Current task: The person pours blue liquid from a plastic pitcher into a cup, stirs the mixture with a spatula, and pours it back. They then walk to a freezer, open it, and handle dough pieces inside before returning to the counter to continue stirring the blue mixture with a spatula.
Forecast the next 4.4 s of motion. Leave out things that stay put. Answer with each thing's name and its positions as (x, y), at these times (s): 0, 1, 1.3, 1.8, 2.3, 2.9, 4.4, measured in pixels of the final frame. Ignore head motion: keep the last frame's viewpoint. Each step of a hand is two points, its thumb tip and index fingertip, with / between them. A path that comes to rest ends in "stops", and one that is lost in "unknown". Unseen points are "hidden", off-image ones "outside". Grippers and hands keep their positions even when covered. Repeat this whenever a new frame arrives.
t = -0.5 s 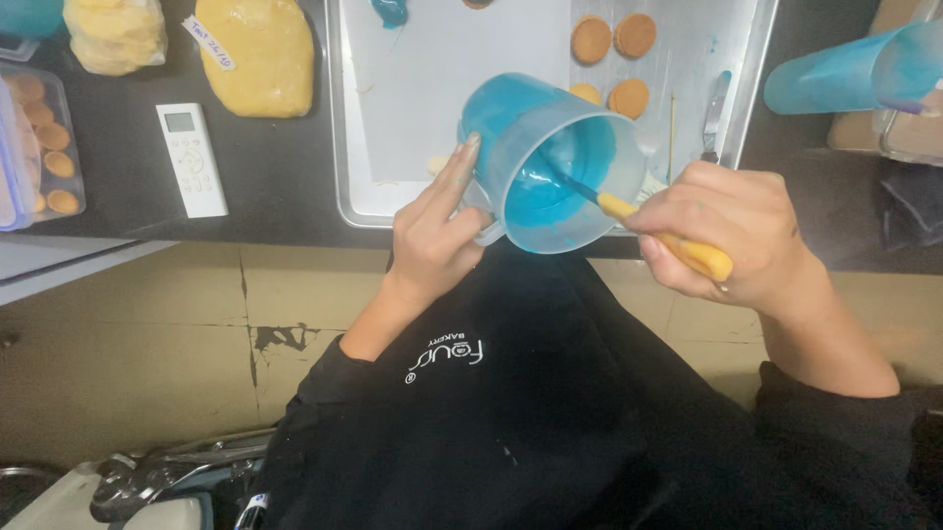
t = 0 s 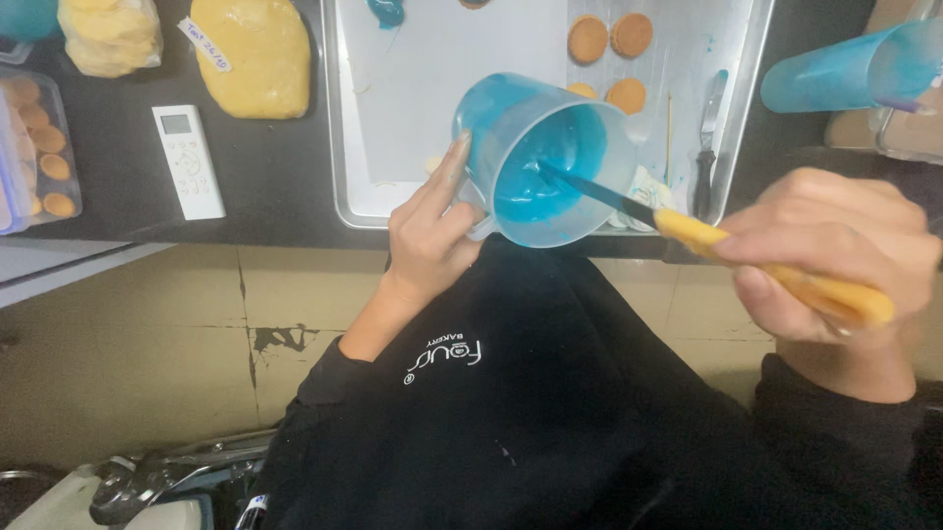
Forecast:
translucent plastic pitcher: (541, 159) (552, 160) (555, 159) (561, 161) (554, 156) (562, 160) (554, 154)
yellow-handled spatula: (693, 233) (654, 178) (643, 203) (640, 203) (713, 214) (602, 227) (659, 201)
left hand: (478, 211)/(461, 215) (493, 210)/(468, 219) (493, 208)/(469, 217) (498, 210)/(473, 217) (496, 205)/(474, 213) (504, 208)/(480, 215) (493, 206)/(472, 216)
right hand: (713, 248)/(711, 229) (698, 200)/(696, 187) (665, 225)/(664, 221) (666, 224)/(664, 213) (744, 236)/(739, 220) (622, 239)/(616, 232) (692, 213)/(688, 200)

